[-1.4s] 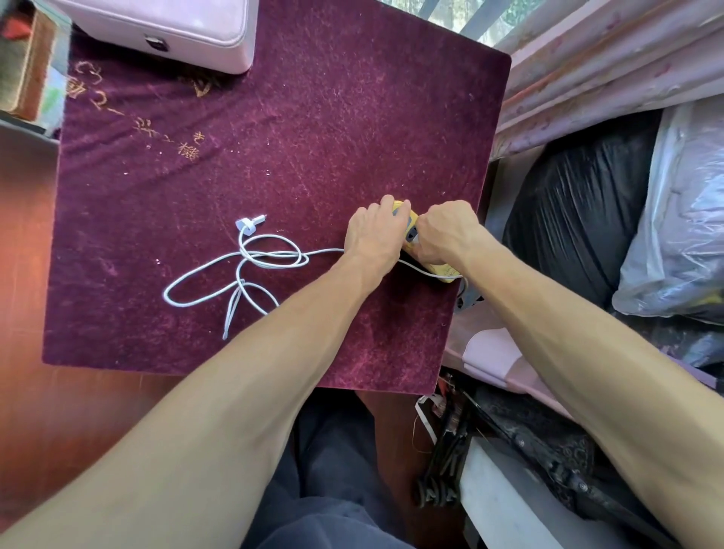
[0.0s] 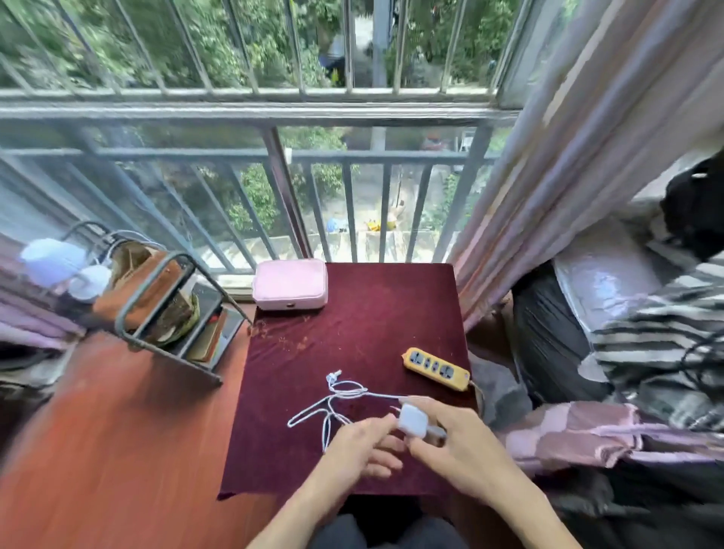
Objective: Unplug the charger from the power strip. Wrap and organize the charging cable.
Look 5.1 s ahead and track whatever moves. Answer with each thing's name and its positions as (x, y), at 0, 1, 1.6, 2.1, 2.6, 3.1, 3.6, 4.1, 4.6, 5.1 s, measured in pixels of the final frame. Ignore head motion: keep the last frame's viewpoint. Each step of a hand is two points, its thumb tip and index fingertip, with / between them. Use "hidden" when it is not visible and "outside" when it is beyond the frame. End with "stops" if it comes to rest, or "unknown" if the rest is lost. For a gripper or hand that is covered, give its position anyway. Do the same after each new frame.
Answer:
white charger plug: (413, 421) (364, 479) (358, 491) (352, 484) (282, 422) (273, 406) (268, 415) stops
white charging cable: (334, 402) (329, 435) (329, 442) (329, 434) (330, 402) (340, 401) (344, 394) (350, 424) (358, 424) (339, 371)
left hand: (396, 422)/(405, 438) (364, 482)/(372, 464) (360, 490)/(369, 473) (352, 484)/(361, 468) (291, 426)/(283, 425) (281, 410)/(267, 407) (336, 407)/(347, 430) (395, 420)/(426, 446) (387, 431)/(391, 460) (349, 427)/(346, 459)
right hand: (411, 449)/(390, 410) (379, 502)/(382, 489) (373, 512)/(383, 510) (372, 499)/(371, 497) (358, 443)/(362, 450) (357, 440)/(364, 452) (370, 434)/(347, 429) (371, 485)/(349, 472) (376, 428)/(353, 392) (356, 231)/(341, 225)

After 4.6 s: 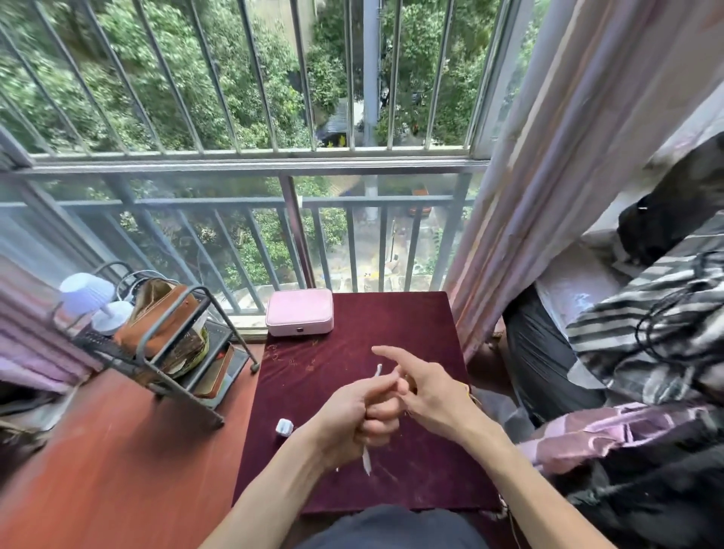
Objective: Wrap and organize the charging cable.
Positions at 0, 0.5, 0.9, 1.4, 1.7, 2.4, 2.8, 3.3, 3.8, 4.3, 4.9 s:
white charging cable: (373, 396) (355, 350) (370, 322) (360, 361) (362, 353) (349, 373) (359, 386) (370, 380) (374, 374) (360, 374) (345, 382)
left hand: (399, 376)/(405, 392) (368, 383)/(367, 405) (385, 416)/(383, 438) (403, 370)/(415, 379) (399, 366)/(418, 347) (368, 348)/(381, 328) (404, 392)/(419, 386) (374, 328)/(436, 386) (391, 335)/(425, 371) (395, 338)/(412, 316) (368, 346)/(374, 328)
right hand: (390, 388)/(369, 358) (370, 226)/(359, 223) (377, 208)/(376, 204) (392, 346)/(364, 329) unknown

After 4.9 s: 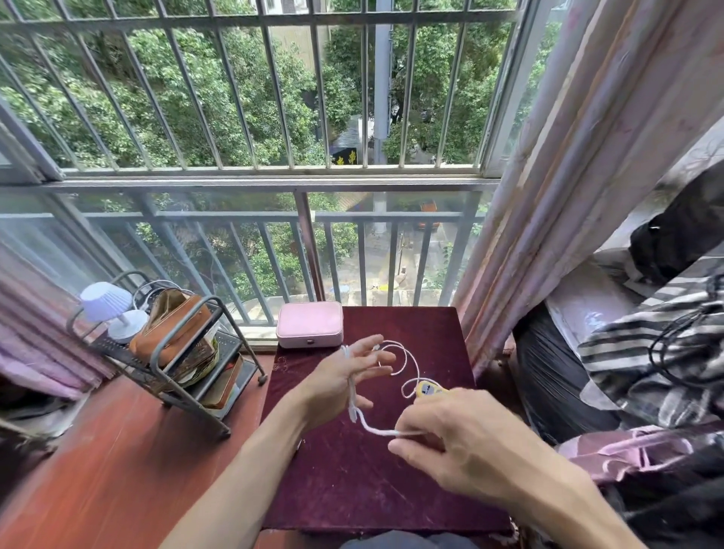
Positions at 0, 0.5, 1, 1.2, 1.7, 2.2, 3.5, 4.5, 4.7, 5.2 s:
white charging cable: (360, 396) (397, 415) (416, 416) (410, 412) (379, 389) (385, 420) (414, 413) (405, 433) stops
left hand: (381, 362)/(387, 344) (407, 360)/(467, 420) (447, 390)/(473, 409) (446, 392)/(491, 373) (395, 352)/(415, 317) (405, 423)/(437, 398) (444, 363)/(479, 362) (447, 424)/(465, 416) (448, 400)/(474, 415) (440, 385)/(458, 398)
right hand: (388, 442)/(398, 436) (429, 317)/(425, 322) (441, 322)/(429, 327) (416, 367)/(405, 363) (379, 441)/(368, 431) (397, 430)/(405, 422) (419, 368)/(402, 369) (405, 399)/(419, 391) (410, 377)/(422, 375) (398, 363)/(405, 379)

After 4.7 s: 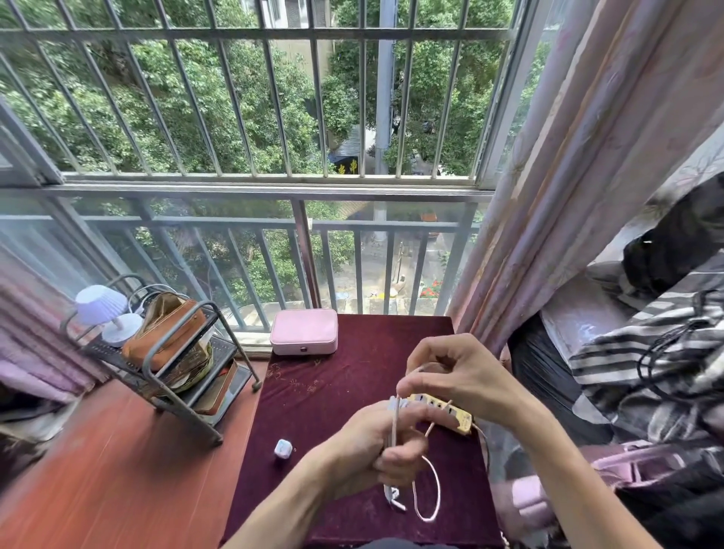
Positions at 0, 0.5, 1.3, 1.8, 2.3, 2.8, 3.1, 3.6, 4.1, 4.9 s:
white charging cable: (395, 441) (393, 442) (356, 422) (389, 449) (389, 436) (374, 413) (371, 401) (367, 423) (383, 429) (377, 412)
left hand: (432, 410)/(458, 427) (423, 396)/(441, 408) (392, 396)/(394, 383) (414, 403)/(439, 392) (399, 375)/(405, 428) (388, 348)/(400, 373) (387, 347)/(400, 362) (396, 371)/(405, 397) (385, 370)/(448, 401) (401, 366)/(414, 374)
right hand: (394, 387)/(407, 385) (384, 373)/(391, 389) (366, 461)/(378, 469) (375, 418)/(399, 409) (389, 380)/(389, 401) (385, 405)/(365, 417) (375, 421)/(382, 441) (374, 441)/(395, 465) (385, 392)/(397, 396) (370, 409)/(368, 428)

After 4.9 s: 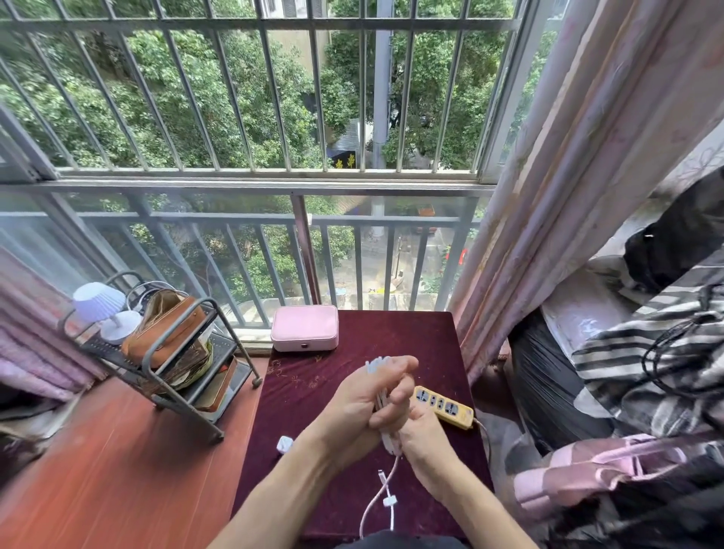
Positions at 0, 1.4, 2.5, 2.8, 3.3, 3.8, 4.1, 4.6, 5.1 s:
white charging cable: (384, 410) (392, 427) (369, 415) (400, 419) (406, 434) (391, 417) (394, 406) (399, 401) (413, 419)
left hand: (408, 363)/(420, 371) (399, 366)/(403, 403) (386, 377)/(392, 374) (421, 392)/(431, 430) (414, 382)/(408, 429) (378, 352)/(373, 409) (388, 370)/(353, 417) (349, 353)/(373, 403) (390, 359)/(413, 413)
right hand: (375, 407)/(374, 425) (402, 367)/(388, 379) (389, 464)/(396, 496) (399, 426)/(405, 462) (430, 383)/(410, 357) (413, 391)/(394, 385) (422, 380)/(397, 385) (414, 393)/(409, 374) (424, 400)/(409, 388)

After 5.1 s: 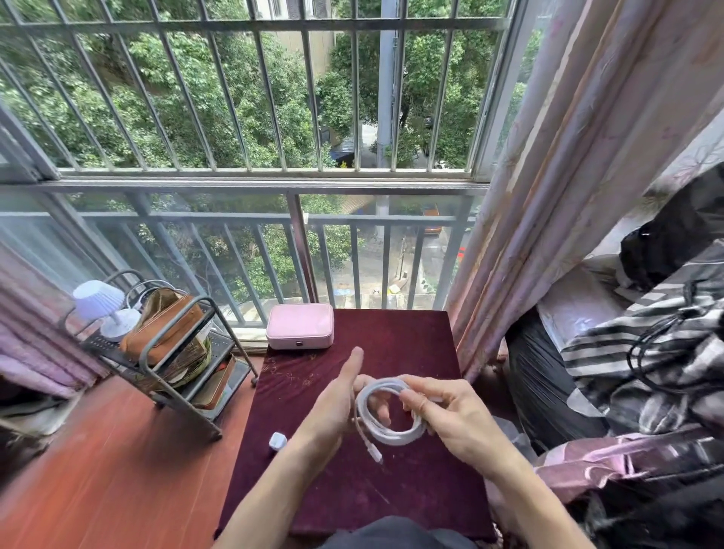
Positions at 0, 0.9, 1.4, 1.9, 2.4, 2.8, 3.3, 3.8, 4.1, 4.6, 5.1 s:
white charging cable: (390, 411) (366, 388) (371, 394) (378, 396) (383, 392) (380, 390) (389, 402) (385, 385) (389, 389) (382, 383) (378, 380)
left hand: (368, 352)/(390, 406) (357, 352)/(359, 365) (364, 357)/(355, 378) (380, 360)/(367, 383) (393, 359)/(381, 380) (395, 358)/(384, 374) (408, 372)/(392, 393) (377, 341)/(383, 359) (391, 350)/(394, 366) (387, 348)/(388, 366) (382, 342)/(382, 367)
right hand: (402, 393)/(388, 381) (385, 373)/(377, 360) (386, 363)/(380, 349) (394, 344)/(383, 351) (399, 367)/(388, 350) (400, 370)/(395, 378) (408, 378)/(405, 385) (415, 350)/(393, 350) (409, 348)/(392, 358) (399, 355)/(408, 356) (398, 353)/(405, 352)

